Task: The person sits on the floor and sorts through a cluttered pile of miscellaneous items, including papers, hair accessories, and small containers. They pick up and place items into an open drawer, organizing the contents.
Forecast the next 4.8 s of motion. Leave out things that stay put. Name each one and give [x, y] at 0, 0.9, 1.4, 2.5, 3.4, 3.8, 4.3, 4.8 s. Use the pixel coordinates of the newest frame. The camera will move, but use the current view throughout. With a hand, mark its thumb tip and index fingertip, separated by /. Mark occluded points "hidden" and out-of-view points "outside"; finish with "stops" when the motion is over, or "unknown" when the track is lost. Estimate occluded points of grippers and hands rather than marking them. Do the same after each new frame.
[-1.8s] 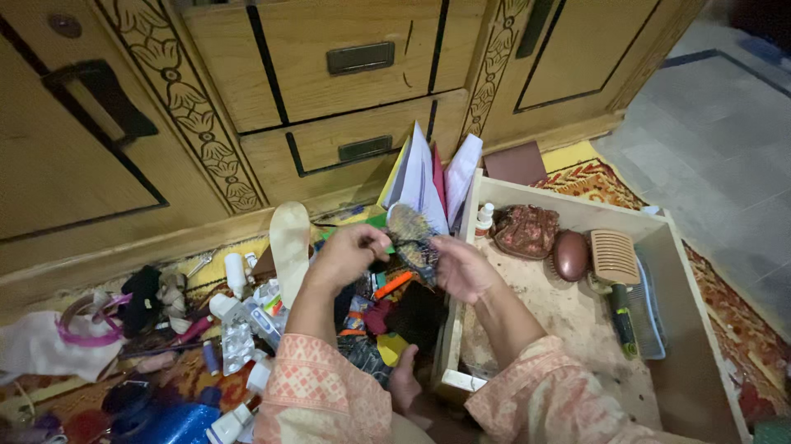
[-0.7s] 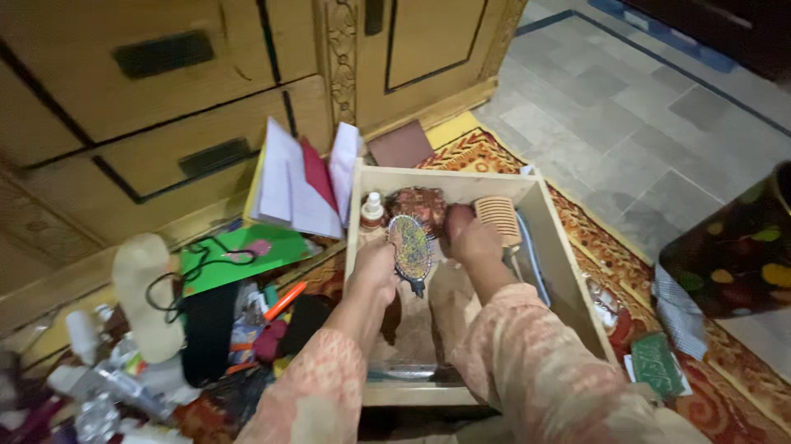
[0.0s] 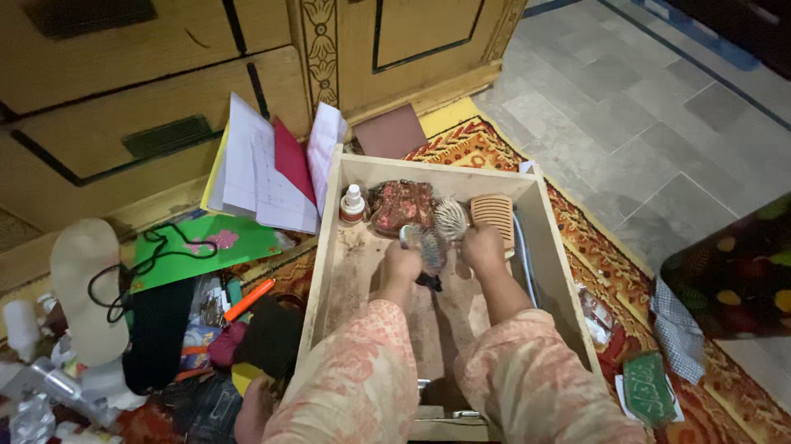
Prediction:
hairbrush with multicoloured bristles: [426, 250] [421, 254] [433, 244] [440, 240] stops
maroon oval brush: [451, 220] [428, 244] [447, 235] [458, 217] stops
black sock: [158, 338] [158, 338] [158, 338] [158, 338] [17, 261] outside stops
beige sock: [89, 290] [89, 290] [89, 290] [89, 290] [89, 290] [107, 300] [22, 277] [31, 331]
green card with pink flower: [201, 248] [201, 248] [201, 248] [201, 248] [182, 257] [182, 234] [163, 217] [126, 281]
left hand: [414, 248]/[408, 247] [411, 256]/[414, 254] [432, 253]/[434, 238] [133, 351]/[115, 324] outside [84, 314]/[52, 316] outside [71, 274]/[113, 285]
right hand: [466, 230]/[466, 231] [432, 267]/[447, 229] [446, 264]/[447, 227] [231, 325]/[221, 291] [240, 273]/[222, 246] [220, 234]/[230, 225] [193, 224]/[198, 210] [149, 244]/[145, 244]

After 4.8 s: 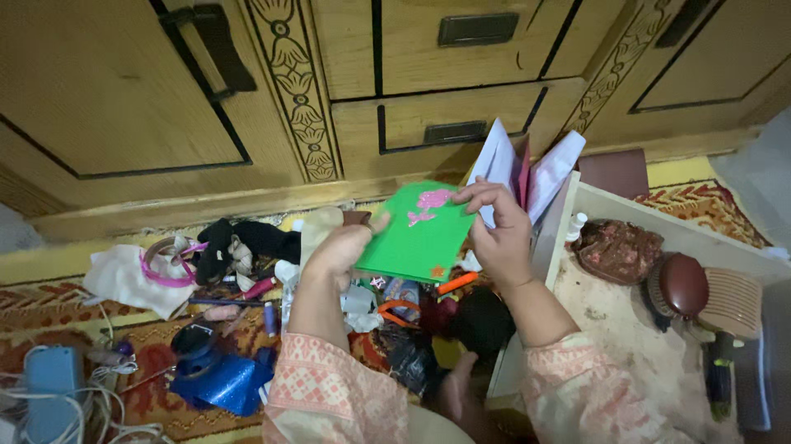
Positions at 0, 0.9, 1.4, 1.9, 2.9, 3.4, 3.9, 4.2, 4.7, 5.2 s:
green card with pink flower: [420, 232] [385, 178] [397, 221] [406, 189] [463, 221] [538, 192] [574, 195] [575, 193] [583, 213] [602, 283]
pink envelope with hearts: [524, 173] [524, 173] [524, 173] [542, 155] [483, 253] [543, 249] [574, 250] [574, 253] [598, 258] [585, 336]
brown envelope: [614, 174] [614, 174] [614, 174] [614, 174] [614, 174] [614, 174] [608, 171] [639, 160] [710, 227] [602, 306]
left hand: [380, 213]/[385, 231] [376, 213]/[372, 201] [374, 250]/[372, 231] [383, 228]/[382, 215] [440, 248]/[447, 239] [516, 255]/[513, 244] [548, 264]/[542, 261] [548, 267]/[541, 257] [560, 265]/[555, 250] [561, 315]/[561, 278]
right hand: [467, 211]/[470, 210] [536, 328]/[544, 306] [533, 314]/[540, 298] [520, 193]/[537, 178] [508, 235]/[509, 231] [606, 183]/[618, 183] [562, 187]/[566, 180] [604, 169]/[620, 160] [724, 260]/[750, 240] [654, 345]/[667, 340]

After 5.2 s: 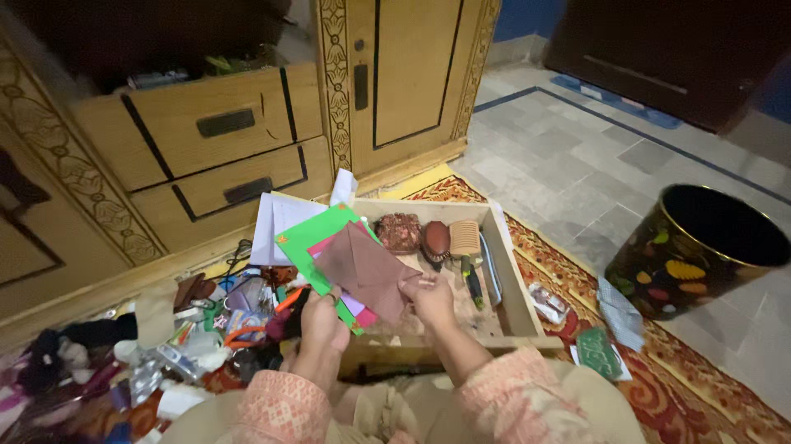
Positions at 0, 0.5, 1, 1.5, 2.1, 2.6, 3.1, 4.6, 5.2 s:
green card with pink flower: [315, 250] [317, 251] [322, 218] [347, 294] stops
pink envelope with hearts: [346, 291] [340, 280] [346, 234] [392, 308] stops
brown envelope: [366, 271] [362, 260] [360, 251] [406, 314] [351, 311] stops
white lined papers: [277, 227] [277, 227] [277, 227] [277, 227] [277, 227] [270, 233] [246, 243] [329, 255] [270, 247]
yellow card: [289, 196] [289, 196] [289, 196] [289, 196] [289, 196] [281, 197] [273, 199] [302, 242] [233, 233]
white paper with green spots: hidden hidden hidden hidden hidden hidden [220, 264] [135, 264] [178, 244]
left hand: [339, 287]/[332, 264] [333, 275]/[332, 262] [352, 278]/[346, 254] [342, 292]/[339, 274] [345, 297]/[343, 275] [191, 299]/[178, 285] [214, 270]/[169, 282] [147, 289]/[129, 280] [213, 257]/[209, 247]
right hand: [402, 282]/[413, 277] [402, 268]/[408, 257] [390, 257]/[384, 249] [428, 318]/[436, 307] [395, 302]/[386, 271] [264, 299]/[257, 282] [249, 241]/[247, 230] [330, 224]/[327, 211] [298, 245]/[311, 224]

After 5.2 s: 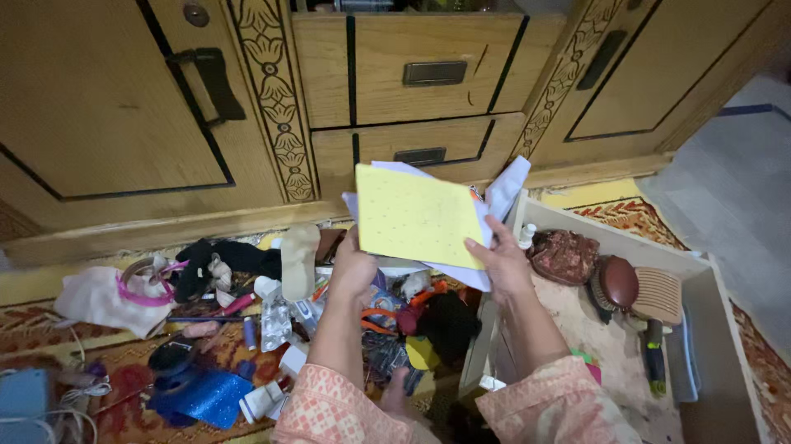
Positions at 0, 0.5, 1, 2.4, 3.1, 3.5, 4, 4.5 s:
white lined papers: [433, 234] [398, 227] [432, 210] [372, 223] [443, 230] [379, 220] [384, 221] [378, 224]
yellow card: [418, 217] [459, 212] [596, 377] [552, 323] stops
white paper with green spots: [352, 207] [360, 207] [433, 277] [391, 269] [423, 282] [392, 267] stops
orange printed packet: hidden hidden hidden [463, 213] [543, 382] [534, 389] stops
folded white paper: [507, 186] [507, 186] [507, 186] [507, 186] [507, 186] [507, 186] [496, 192] [491, 187]
left hand: [383, 233]/[377, 219] [396, 243]/[392, 226] [425, 240]/[416, 217] [375, 235]/[359, 224] [426, 247]/[430, 230] [383, 230]/[370, 212] stops
right hand: [468, 245]/[483, 222] [506, 236]/[507, 233] [636, 383]/[624, 377] [418, 223]/[437, 209] [596, 394]/[563, 385] [472, 250]/[467, 229] [444, 230]/[455, 226] [455, 212]/[468, 218]

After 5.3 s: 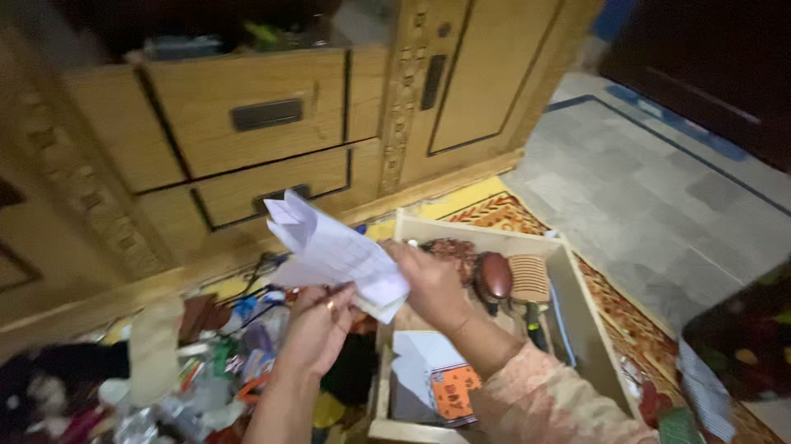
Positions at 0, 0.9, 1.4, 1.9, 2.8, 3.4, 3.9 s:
white lined papers: [336, 253] [466, 197] stops
long purple case: hidden hidden [237, 320] [308, 304] [330, 323] stops
clear plastic box: hidden hidden hidden hidden [286, 267] [218, 316] [230, 312]
left hand: [351, 285]/[344, 256] [236, 299]/[223, 267] [201, 312]/[189, 287] [195, 321]/[189, 303] [201, 310]/[190, 297] [183, 283]/[229, 284] [200, 278]/[241, 277]
right hand: [394, 275]/[381, 240] [328, 264]/[329, 243] [258, 356]/[246, 326] [333, 250]/[338, 233] [280, 286]/[297, 243] [218, 357]/[226, 296] [215, 353]/[222, 287]

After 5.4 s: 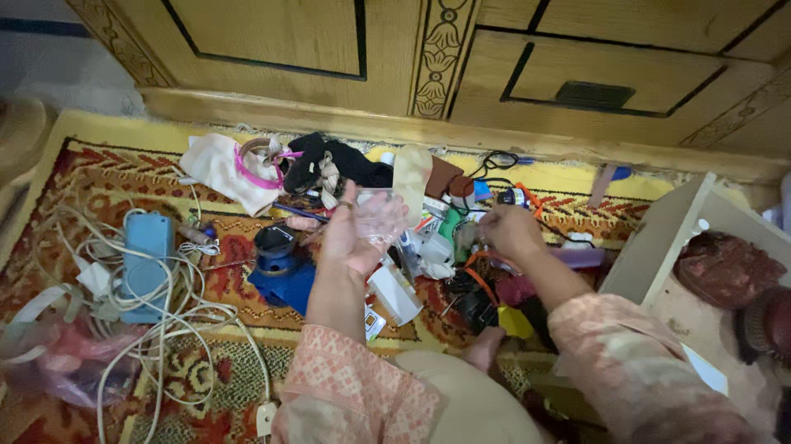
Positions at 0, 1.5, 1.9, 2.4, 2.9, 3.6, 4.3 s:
clear plastic box: [378, 215] [536, 191] [570, 205] [506, 166] [489, 169] [483, 168] [596, 251]
small bottle with yellow label: [484, 217] [642, 206] [671, 253] hidden hidden hidden [666, 244]
blue card packet: [551, 227] [551, 227] [551, 227] [551, 227] [529, 235] [586, 238] hidden
small dark bottle: [512, 199] [512, 199] [512, 199] [512, 199] [512, 199] [525, 208] [650, 262]
left hand: [347, 182]/[384, 194] [504, 147]/[554, 164] [549, 156]/[589, 178] [479, 123]/[519, 141] [461, 125]/[503, 140] [452, 125]/[492, 142] [580, 220]/[603, 238]
right hand: [475, 227]/[484, 223] [622, 215]/[654, 197] [653, 259]/[675, 257] [632, 206]/[645, 194] [522, 233]/[536, 227] [514, 222]/[527, 198] [639, 276]/[662, 255]

